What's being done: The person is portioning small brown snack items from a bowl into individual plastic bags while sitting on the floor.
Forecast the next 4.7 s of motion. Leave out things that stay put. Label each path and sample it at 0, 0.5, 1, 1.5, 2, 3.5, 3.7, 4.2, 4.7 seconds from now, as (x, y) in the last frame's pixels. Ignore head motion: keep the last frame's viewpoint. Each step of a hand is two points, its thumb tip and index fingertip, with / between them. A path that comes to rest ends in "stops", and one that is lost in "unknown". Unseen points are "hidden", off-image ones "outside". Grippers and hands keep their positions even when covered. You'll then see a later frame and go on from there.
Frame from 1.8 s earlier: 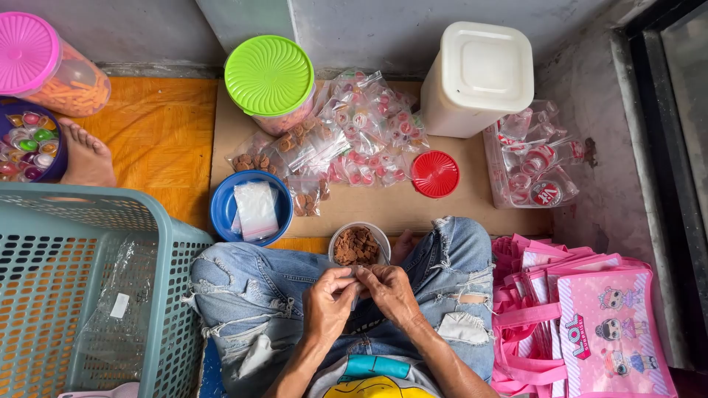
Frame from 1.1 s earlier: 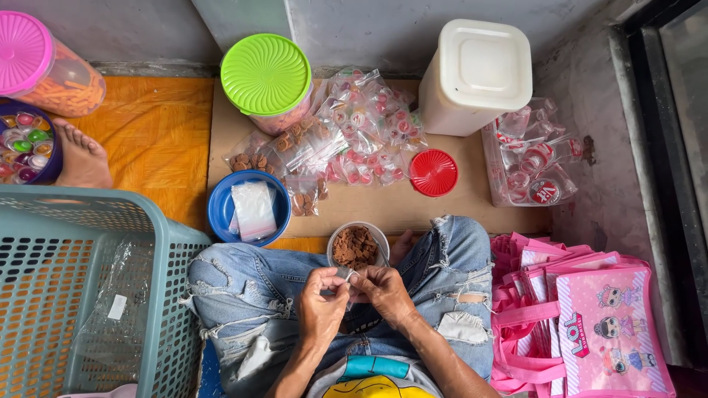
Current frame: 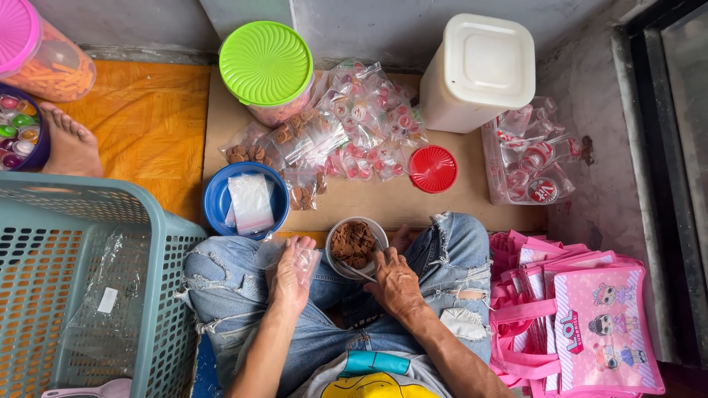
small clear zip bag: (287, 258) (288, 258) (289, 258) (293, 255) (294, 250) (294, 248) stops
metal tongs: (368, 269) (369, 249) (360, 252) (378, 269) (346, 271) (361, 277) (345, 270) (374, 243) (367, 247)
left hand: (287, 240)/(297, 235) (294, 240)/(299, 237) (294, 238)/(300, 236) (286, 231)/(301, 233) (301, 233)/(307, 231) (292, 229)/(306, 229) (302, 228)/(313, 227) (301, 229)/(308, 225) (301, 227)/(307, 224)
right hand: (365, 290)/(377, 261) (376, 267)/(384, 255) (368, 262)/(375, 256) (401, 288)/(392, 283) (364, 287)/(360, 287) (382, 295)/(377, 281) (365, 289)/(360, 285) (394, 240)/(398, 234) (379, 249)/(375, 244)

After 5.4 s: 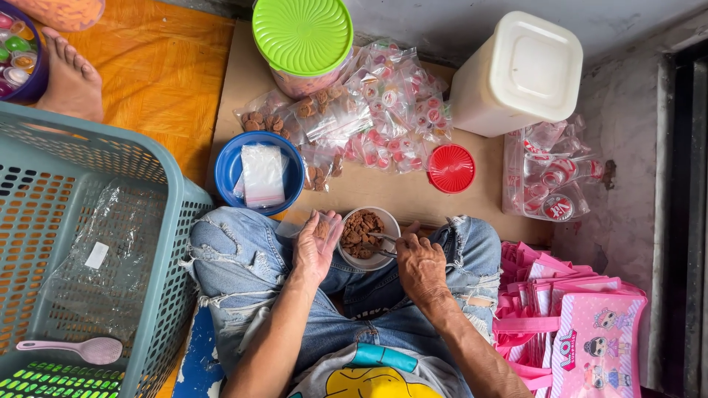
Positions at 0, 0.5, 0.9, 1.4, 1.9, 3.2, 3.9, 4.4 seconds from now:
metal tongs: (386, 244) (382, 242) (381, 239) (379, 242) (385, 267) (382, 244) (389, 255) (367, 252)
right hand: (406, 253)/(402, 245) (394, 250)/(392, 240) (397, 251)/(393, 239) (399, 251)/(394, 244) (408, 293)/(403, 278) (398, 243)/(403, 239) (416, 262)/(413, 251) (395, 268)/(388, 255)

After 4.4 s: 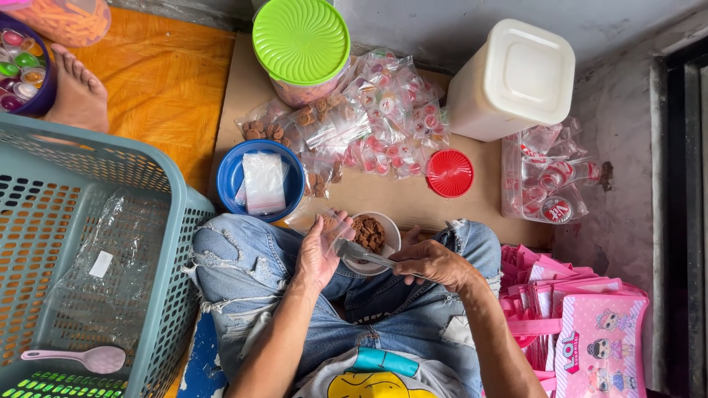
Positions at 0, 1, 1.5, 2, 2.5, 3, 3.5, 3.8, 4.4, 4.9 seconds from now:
small clear zip bag: (323, 228) (327, 231) (329, 231) (330, 230) (322, 222) (316, 221) (322, 224) (345, 236) (384, 248) (387, 265)
metal tongs: (367, 255) (368, 256) (384, 263) (375, 264) (394, 261) (392, 252) (381, 260) (386, 266) (399, 280) hidden
left hand: (319, 215)/(333, 209) (314, 217)/(332, 212) (311, 217)/(331, 210) (316, 215)/(341, 209) (307, 214)/(325, 202) (298, 211)/(324, 205) (309, 217)/(335, 208) (327, 225)/(354, 215) (375, 253)/(373, 236) (385, 269)/(381, 265)
right hand: (395, 271)/(388, 258) (394, 279)/(388, 262) (404, 287)/(402, 271) (394, 286)/(390, 268) (410, 287)/(409, 265) (402, 276)/(409, 250) (365, 264)/(378, 243) (362, 254)/(366, 262) (407, 242)/(407, 249) (405, 248)/(406, 247)

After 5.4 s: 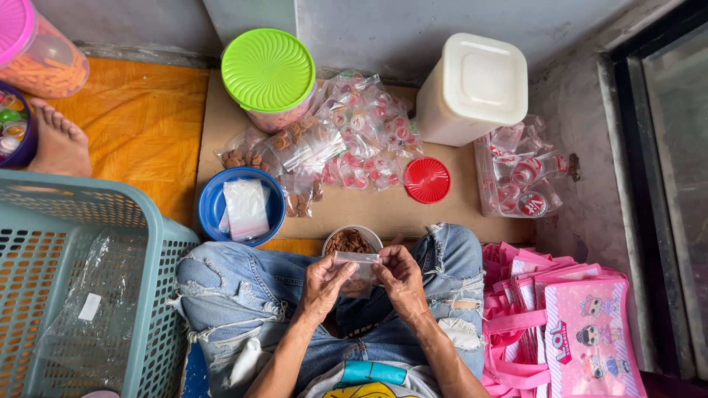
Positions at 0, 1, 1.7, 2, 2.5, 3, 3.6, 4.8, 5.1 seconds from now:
small clear zip bag: (356, 272) (355, 272) (355, 272) (356, 272) (360, 275) (356, 281) (358, 272) (316, 144) (316, 144)
left hand: (356, 265)/(357, 263) (366, 274)/(355, 254) (359, 272)/(346, 254) (350, 271)/(338, 252) (349, 272)/(338, 263) (350, 279)/(340, 272) (346, 270)/(338, 270) (259, 173)/(255, 168) (264, 219)/(257, 206)
right hand: (374, 265)/(378, 253) (374, 268)/(382, 265) (371, 269)/(390, 265) (376, 267)/(390, 263) (374, 274)/(388, 256) (366, 281)/(378, 270) (376, 270)/(397, 269) (435, 262)/(443, 264) (424, 265)/(434, 265)

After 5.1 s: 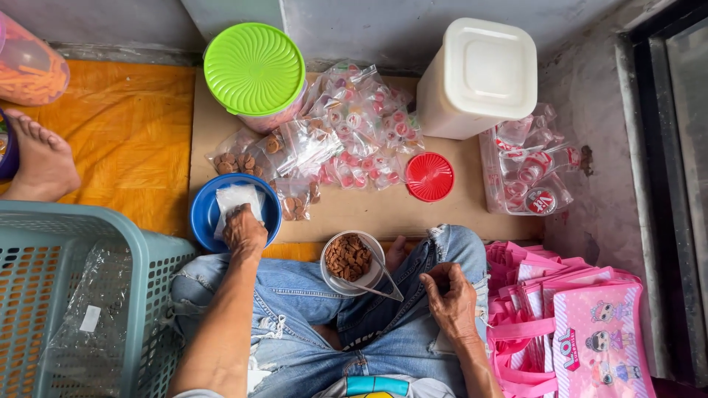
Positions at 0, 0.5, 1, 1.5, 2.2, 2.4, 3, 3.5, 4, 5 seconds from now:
small clear zip bag: hidden hidden (240, 209) (241, 212) (335, 293) (338, 286) (333, 289) (341, 279) (319, 295) (315, 284)
metal tongs: (378, 283) (378, 283) (378, 283) (378, 283) (378, 283) (378, 283) (378, 283) (378, 283) (378, 283) (366, 261)
left hand: (258, 224)/(250, 210) (262, 232)/(249, 218) (244, 242)/(258, 237) (255, 223)/(239, 216) (351, 273)/(341, 278) (349, 289)/(342, 281) (355, 300)/(345, 289) (341, 302)/(349, 301) (317, 277)/(332, 270) (319, 269)/(320, 270)
right hand: (423, 276)/(434, 276) (424, 279)/(434, 277) (418, 276)/(431, 274) (419, 278)/(430, 277) (335, 297)/(345, 287) (345, 295)/(352, 288) (349, 288)/(348, 298) (363, 290)/(363, 282) (333, 309)/(336, 305) (382, 276)/(382, 256)

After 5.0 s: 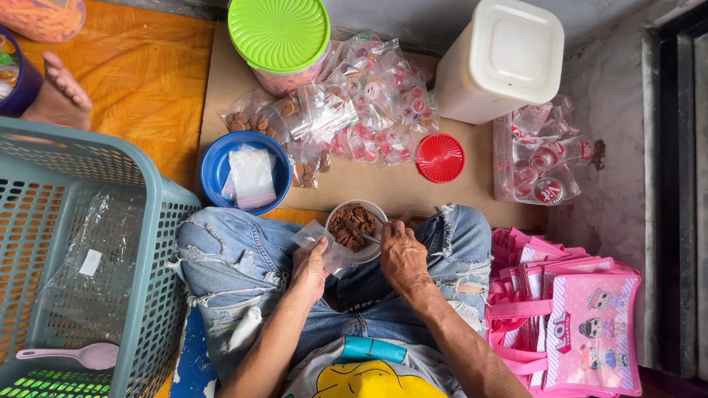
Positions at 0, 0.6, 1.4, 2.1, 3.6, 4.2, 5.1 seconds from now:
small clear zip bag: (322, 248) (299, 233) (319, 226) (318, 222) (299, 224) stops
metal tongs: (374, 230) (391, 212) (383, 188) (377, 188) (373, 225) (370, 223) (361, 240)
clear plastic tub of brown snacks: (356, 230) (356, 230) (354, 202) (356, 215) (352, 229) stops
left hand: (326, 234)/(327, 236) (299, 223)/(299, 219) (322, 224)/(322, 212) (325, 230)/(319, 218) (310, 215)/(310, 214) (309, 212)/(311, 214) (306, 209)/(310, 210)
right hand: (387, 247)/(389, 228) (400, 240)/(405, 229) (391, 216)/(394, 210) (384, 218)/(390, 215) (382, 241)/(392, 234) (372, 237)/(391, 236) (390, 260)/(386, 260)

